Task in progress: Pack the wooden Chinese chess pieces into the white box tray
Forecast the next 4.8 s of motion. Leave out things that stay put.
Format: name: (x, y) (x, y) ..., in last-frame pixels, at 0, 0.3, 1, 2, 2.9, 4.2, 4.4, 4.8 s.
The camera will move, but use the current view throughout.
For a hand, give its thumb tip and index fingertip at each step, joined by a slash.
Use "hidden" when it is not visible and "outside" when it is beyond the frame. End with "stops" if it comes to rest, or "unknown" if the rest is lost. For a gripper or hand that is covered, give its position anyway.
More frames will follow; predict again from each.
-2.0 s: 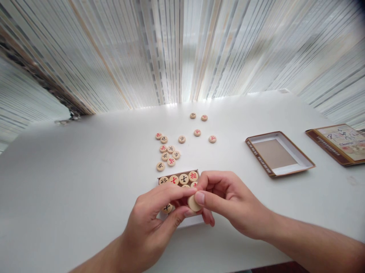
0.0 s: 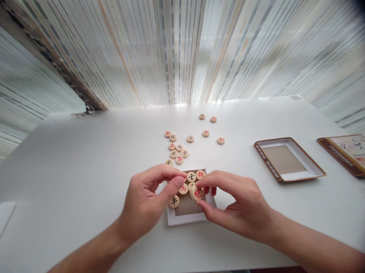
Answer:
wooden chess piece with red cannon character: (197, 193) (190, 201) (185, 206) (184, 201) stops
wooden chess piece with red cannon character: (168, 134) (168, 134) (168, 134) (168, 134) (168, 134) (196, 175) (195, 179) (194, 184)
left hand: (183, 177)/(187, 178) (171, 160)/(174, 163) (173, 162)/(177, 164) (170, 161)/(174, 161) (166, 155)/(168, 152) (197, 171)/(203, 181) (196, 174)/(203, 185) (195, 180)/(202, 191)
right hand: (200, 197)/(198, 194) (196, 203)/(189, 204) (189, 206)/(188, 213) (193, 198)/(190, 205) (187, 149)/(186, 151) (193, 190)/(194, 177) (194, 195)/(193, 178) (194, 196)/(190, 178)

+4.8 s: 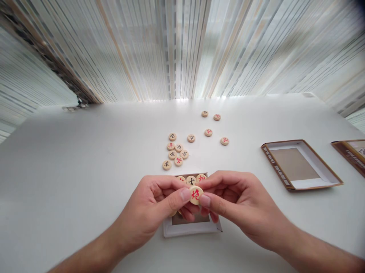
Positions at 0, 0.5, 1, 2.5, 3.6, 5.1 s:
wooden chess piece with red cannon character: (196, 195) (197, 197) (196, 190) (203, 202) (199, 198) (196, 193)
left hand: (197, 191)/(204, 203) (200, 196)/(207, 202) (202, 198)/(203, 183) (199, 210)/(208, 201) (196, 203)/(204, 191) (194, 198)/(197, 184)
right hand: (195, 213)/(191, 188) (193, 207)/(193, 194) (198, 198)/(191, 177) (193, 221)/(204, 202) (196, 227)/(197, 196) (194, 212)/(189, 180)

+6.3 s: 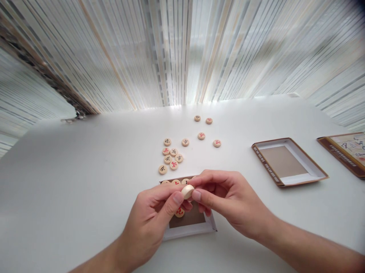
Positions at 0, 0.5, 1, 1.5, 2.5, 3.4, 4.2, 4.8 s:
wooden chess piece with red cannon character: (188, 192) (188, 195) (187, 194) (189, 194) (191, 200) (193, 205) (194, 206) (189, 195)
left hand: (186, 191)/(200, 202) (191, 196)/(202, 192) (188, 191)/(196, 180) (190, 202)/(191, 179) (191, 207)/(194, 192) (194, 214)/(197, 202) (196, 215)/(199, 205) (188, 199)/(194, 193)
right hand: (187, 204)/(183, 184) (188, 198)/(184, 191) (185, 212)/(179, 183) (187, 209)/(181, 189) (189, 214)/(188, 194) (191, 233)/(192, 201) (188, 223)/(189, 204) (189, 205)/(184, 190)

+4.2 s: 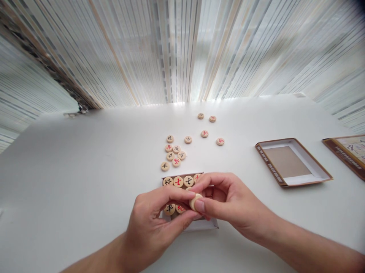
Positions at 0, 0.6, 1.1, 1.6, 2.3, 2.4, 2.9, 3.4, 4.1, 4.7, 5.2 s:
wooden chess piece with red cannon character: (197, 202) (192, 192) (189, 189) (190, 194) (181, 211) (181, 210) (181, 212) (181, 208) stops
left hand: (199, 211)/(204, 202) (191, 196)/(198, 190) (189, 188)/(200, 196) (193, 193)/(202, 202) (162, 161)/(172, 167) (161, 161)/(172, 168) (161, 162)/(173, 168) (156, 159)/(165, 162) (152, 152)/(156, 153) (162, 162)/(163, 160) (163, 163)/(163, 160)
right hand: (192, 218)/(192, 200) (192, 201)/(188, 186) (195, 199)/(188, 188) (195, 200)/(186, 194) (187, 216)/(182, 219) (187, 215)/(183, 219) (191, 219)/(185, 220) (206, 174)/(206, 175) (214, 149)/(216, 158) (210, 151)/(212, 158) (208, 153)/(205, 153)

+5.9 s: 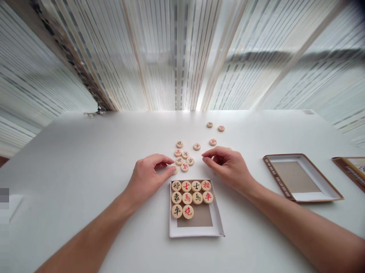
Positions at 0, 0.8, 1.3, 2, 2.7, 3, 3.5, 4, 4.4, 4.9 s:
wooden chess piece with black soldier character: (190, 161) (196, 160) (206, 159) (191, 176) (189, 180) (188, 177) (189, 177) (195, 184) (192, 182) (194, 186)
left hand: (175, 166)/(174, 164) (173, 163)/(175, 164) (175, 163)/(177, 164) (191, 180)/(193, 180) (190, 180)/(197, 178) (189, 179)/(194, 171) (196, 185)/(195, 171) (193, 189)/(203, 176) (193, 190)/(200, 175) (193, 194)/(203, 178)
right hand: (204, 157)/(203, 160) (201, 162)/(195, 155) (198, 160)/(202, 158) (187, 185)/(193, 178) (186, 186)/(194, 183) (190, 178)/(189, 172) (189, 187)/(186, 171) (187, 199)/(194, 186) (189, 181)/(195, 188) (189, 207)/(196, 190)

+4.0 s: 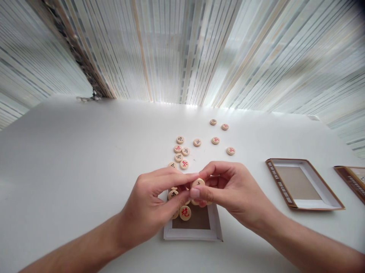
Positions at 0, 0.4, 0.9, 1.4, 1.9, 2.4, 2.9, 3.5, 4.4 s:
wooden chess piece with black soldier character: (198, 187) (195, 184) (197, 190) (196, 191) (197, 186) (195, 181) (195, 181) (193, 180) (192, 178)
left hand: (193, 192)/(207, 178) (193, 192)/(204, 176) (194, 196)/(208, 180) (195, 201)/(210, 181) (194, 196)/(204, 178) (188, 189)/(197, 178) (190, 189)/(195, 177) (191, 189)/(193, 172) (191, 183)/(202, 170)
right hand: (189, 204)/(195, 188) (192, 183)/(197, 191) (191, 214)/(198, 193) (190, 203)/(202, 198) (194, 214)/(194, 190) (191, 203)/(193, 187) (192, 198)/(191, 176) (194, 190)/(187, 172) (193, 194)/(188, 173)

